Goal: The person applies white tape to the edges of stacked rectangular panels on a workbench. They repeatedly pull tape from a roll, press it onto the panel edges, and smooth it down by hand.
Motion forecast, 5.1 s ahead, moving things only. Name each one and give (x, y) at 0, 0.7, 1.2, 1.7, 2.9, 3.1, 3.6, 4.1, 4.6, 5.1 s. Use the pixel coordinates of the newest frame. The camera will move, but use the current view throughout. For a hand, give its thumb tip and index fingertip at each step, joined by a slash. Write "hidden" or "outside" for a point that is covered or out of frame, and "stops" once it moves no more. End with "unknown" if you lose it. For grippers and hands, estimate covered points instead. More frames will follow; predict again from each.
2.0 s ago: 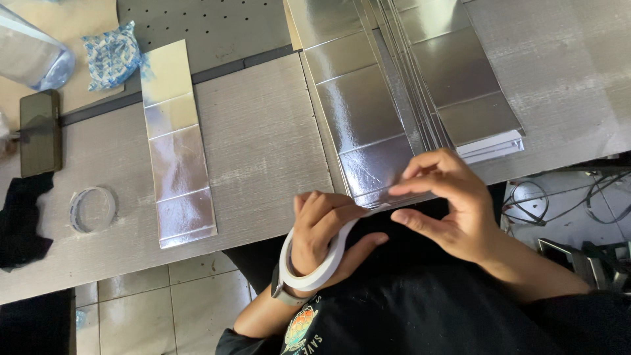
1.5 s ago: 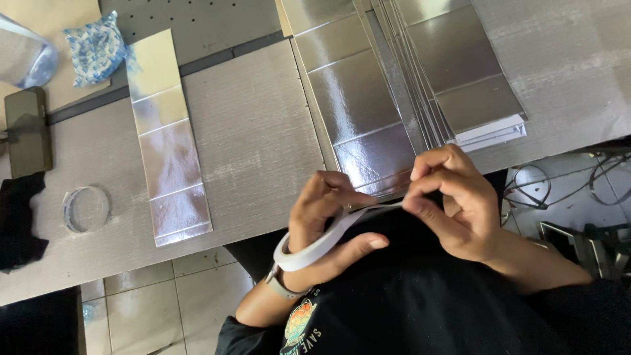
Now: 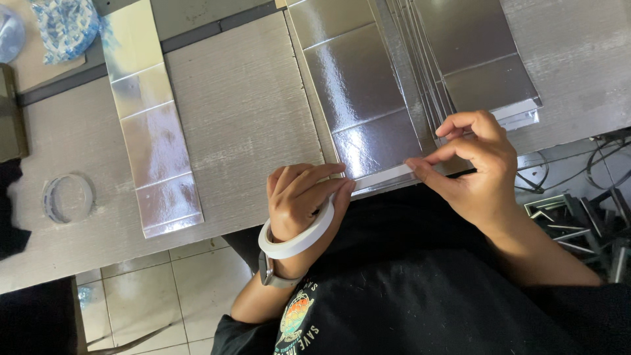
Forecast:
white tape roll: (296, 230) (296, 234) (281, 236) (254, 288) (281, 253) (287, 245) (291, 239) (291, 241) (300, 248) (303, 244)
creased silver foil panel: (344, 53) (344, 53) (344, 53) (338, 53) (453, 13) stops
creased silver foil panel: hidden hidden hidden hidden (348, 58) (392, 40) (374, 32) (351, 45) stops
left hand: (349, 184)/(346, 187) (342, 185)/(347, 187) (333, 187)/(325, 196) (300, 232)/(303, 232) (342, 203)/(325, 200) (350, 198)/(332, 192) (354, 194)/(335, 181) (355, 193)/(337, 183) (372, 218)/(359, 202) (397, 234)/(372, 188)
right hand: (409, 156)/(427, 164) (369, 172)/(331, 148) (349, 179)/(310, 148) (356, 226)/(341, 153) (388, 185)/(380, 160) (464, 155)/(504, 122) (428, 177)/(446, 113) (417, 152)/(402, 135) (411, 182)/(406, 155) (434, 205)/(423, 166)

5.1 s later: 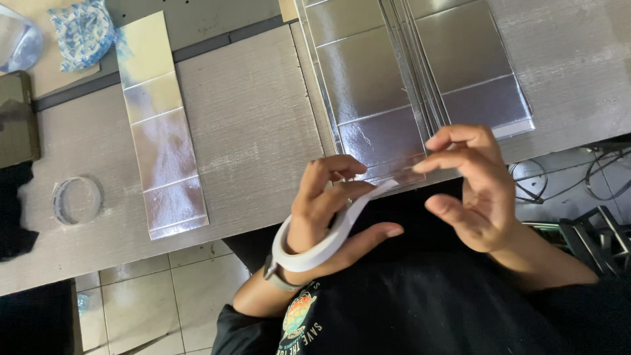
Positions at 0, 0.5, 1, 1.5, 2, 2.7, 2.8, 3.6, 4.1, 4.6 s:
white tape roll: (309, 241) (309, 212) (303, 211) (303, 212) (304, 213) (306, 216) (307, 216) (222, 308) (296, 248) (297, 247)
creased silver foil panel: (355, 53) (355, 53) (355, 53) (355, 53) (355, 53) (355, 53) (355, 53) (355, 53) (357, 47) (451, 29)
left hand: (399, 232)/(375, 188) (377, 197)/(362, 166) (359, 172)/(357, 176) (359, 170)/(354, 177) (360, 170)/(355, 177) (359, 169)/(355, 178) (359, 171)/(356, 177) (257, 257)/(264, 251) (364, 215)/(355, 215) (359, 208)/(355, 210)
right hand: (434, 205)/(423, 168) (426, 165)/(435, 166) (411, 149)/(427, 156) (410, 151)/(424, 156) (408, 152)/(424, 156) (387, 163)/(390, 116) (368, 164)/(358, 117) (358, 164)/(332, 124) (418, 146)/(442, 101) (516, 111)/(516, 104)

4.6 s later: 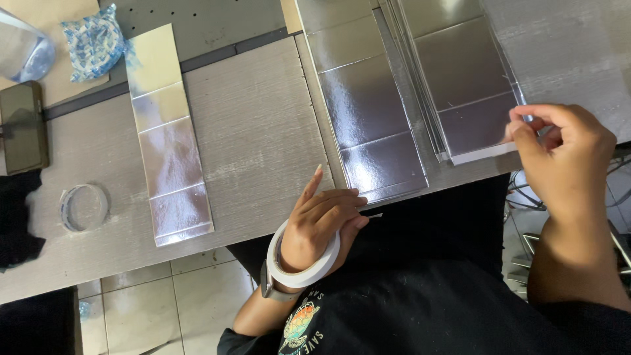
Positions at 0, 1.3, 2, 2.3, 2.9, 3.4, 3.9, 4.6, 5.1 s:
white tape roll: (303, 252) (301, 239) (304, 240) (311, 250) (301, 232) (301, 235) (302, 231) stops
creased silver foil panel: (355, 76) (376, 54) (350, 74) stops
left hand: (364, 214)/(359, 216) (363, 199)/(338, 185) (369, 201)/(345, 186) (384, 219)/(360, 200) (357, 193)/(353, 187) (364, 195)/(343, 210) (359, 188)/(344, 208) stops
right hand: (517, 119)/(517, 112) (419, 180)/(437, 118) (396, 191)/(407, 138) (407, 187)/(408, 165) (422, 163)/(432, 163) (413, 168)/(431, 174) (408, 170)/(426, 174) (407, 168)/(424, 172) (405, 172)/(431, 177)

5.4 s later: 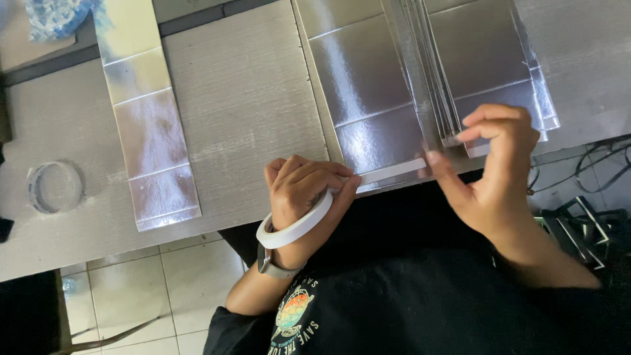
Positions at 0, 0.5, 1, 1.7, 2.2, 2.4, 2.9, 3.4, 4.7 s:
white tape roll: (294, 220) (290, 221) (284, 230) (264, 265) (277, 247) (282, 244) (281, 247) (296, 234) (297, 240)
creased silver foil panel: (350, 43) (350, 43) (350, 43) (356, 57) (480, 15) stops
creased silver foil panel: hidden hidden hidden hidden (361, 51) (361, 51) (361, 52) (350, 68) (355, 43)
left hand: (359, 178)/(342, 197) (352, 185)/(339, 192) (338, 183)/(328, 194) (314, 201)/(313, 210) (332, 190)/(329, 205) (343, 192)/(332, 197) (345, 194)/(328, 194) (360, 190)/(338, 182) (366, 190)/(343, 183)
right hand: (435, 153)/(467, 136) (359, 173)/(331, 135) (351, 173)/(329, 133) (392, 191)/(373, 183) (519, 138)/(488, 133) (458, 154)/(457, 148) (386, 189)/(387, 152) (433, 174)/(454, 117) (415, 163)/(435, 140)

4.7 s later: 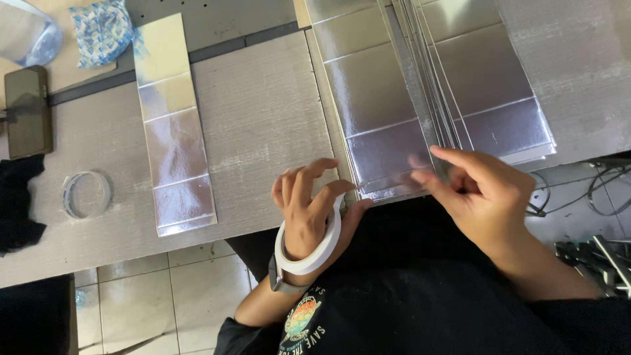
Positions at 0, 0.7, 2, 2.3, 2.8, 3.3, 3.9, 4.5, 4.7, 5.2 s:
white tape roll: (308, 242) (312, 219) (309, 221) (310, 222) (310, 222) (310, 224) (307, 246) (287, 263) (292, 255) (297, 247)
creased silver foil panel: (362, 67) (362, 67) (362, 67) (362, 67) (362, 67) (362, 67) (362, 67) (367, 80) (427, 75) (473, 48)
left hand: (371, 197)/(351, 189) (376, 202)/(364, 183) (365, 182)/(362, 186) (365, 183)/(362, 187) (365, 183)/(360, 188) (365, 184)/(361, 187) (354, 191)/(347, 204) (341, 208)/(337, 219) (344, 203)/(342, 214) (351, 197)/(349, 208)
right hand: (418, 173)/(435, 151) (440, 167)/(448, 172) (417, 164)/(438, 172) (417, 163)/(437, 172) (424, 167)/(467, 168) (372, 180)/(370, 136) (364, 179)/(327, 151) (395, 202)/(376, 177) (460, 169)/(464, 175) (415, 171)/(421, 152)

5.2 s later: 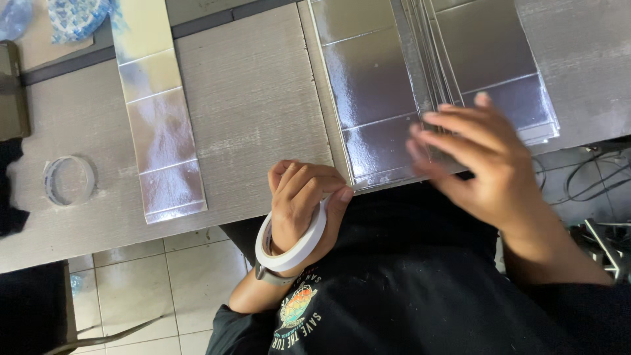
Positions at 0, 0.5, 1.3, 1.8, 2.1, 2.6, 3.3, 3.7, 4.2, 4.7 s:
white tape roll: (290, 237) (293, 228) (299, 219) (308, 233) (317, 229) (298, 212) (299, 212) (300, 212) (300, 213) (294, 212)
creased silver foil panel: (363, 51) (364, 51) (374, 39) (364, 45) stops
left hand: (346, 184)/(344, 196) (365, 195)/(337, 173) (367, 182)/(347, 157) (388, 205)/(369, 178) (391, 251)/(390, 187) (357, 170)/(355, 174) (360, 168)/(355, 173) (360, 169)/(355, 175) (359, 169)/(353, 176) (348, 178)/(344, 175)
right hand: (413, 157)/(420, 137) (391, 182)/(390, 146) (423, 165)/(423, 115) (404, 187)/(410, 153) (414, 203)/(420, 193) (421, 152)/(440, 163) (413, 153)/(433, 163) (413, 153)/(432, 163) (417, 153)/(438, 123) (360, 169)/(335, 125)

